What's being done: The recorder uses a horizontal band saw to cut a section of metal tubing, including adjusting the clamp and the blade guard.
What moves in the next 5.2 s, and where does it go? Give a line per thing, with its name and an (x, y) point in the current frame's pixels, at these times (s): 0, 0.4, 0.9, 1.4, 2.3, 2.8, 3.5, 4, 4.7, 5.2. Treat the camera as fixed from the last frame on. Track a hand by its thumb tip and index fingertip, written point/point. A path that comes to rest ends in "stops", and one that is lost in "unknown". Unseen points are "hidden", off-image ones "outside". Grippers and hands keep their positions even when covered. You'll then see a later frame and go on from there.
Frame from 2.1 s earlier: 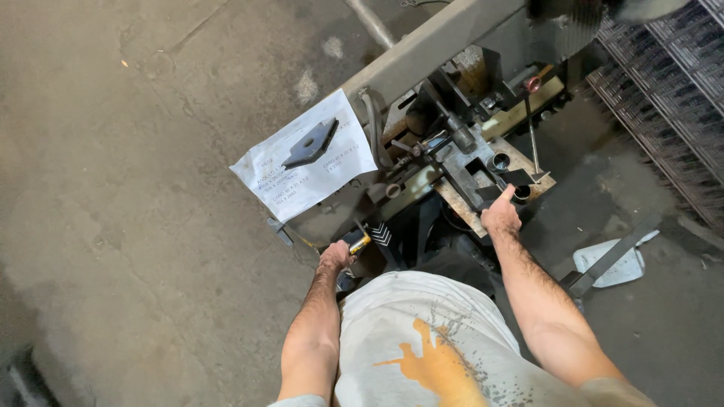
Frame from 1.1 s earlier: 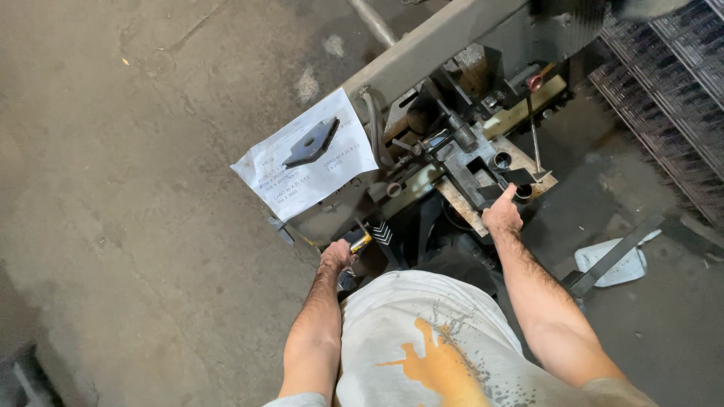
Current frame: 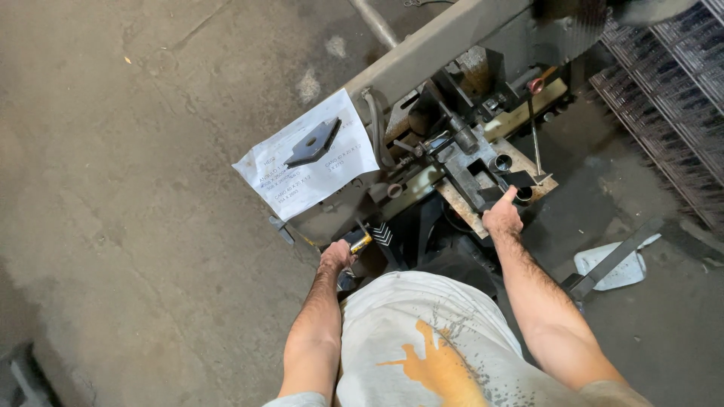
right hand: (484, 213)/(518, 186) (484, 212)/(517, 186) (485, 212)/(517, 186) (485, 213)/(518, 185) (490, 158)/(508, 140) (474, 146)/(494, 132) (471, 146)/(489, 135) stops

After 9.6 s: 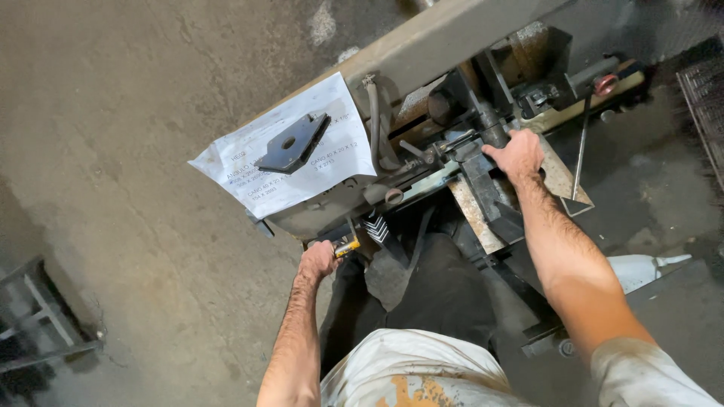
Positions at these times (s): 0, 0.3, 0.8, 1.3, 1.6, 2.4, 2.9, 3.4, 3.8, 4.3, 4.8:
short section of metal tube: (496, 136) (497, 137) (499, 136) (499, 137) (498, 137) (498, 137) (498, 137) (497, 138) (498, 137) (503, 139) (521, 143)
right hand: (483, 150)/(509, 138) (484, 150)/(509, 137) (485, 150)/(510, 139) (485, 151)/(510, 139) (485, 151)/(511, 139) (485, 152)/(512, 137) (485, 151)/(510, 139) (485, 152)/(511, 138) (485, 152)/(510, 137) (491, 152)/(515, 140) (509, 160)/(535, 140)

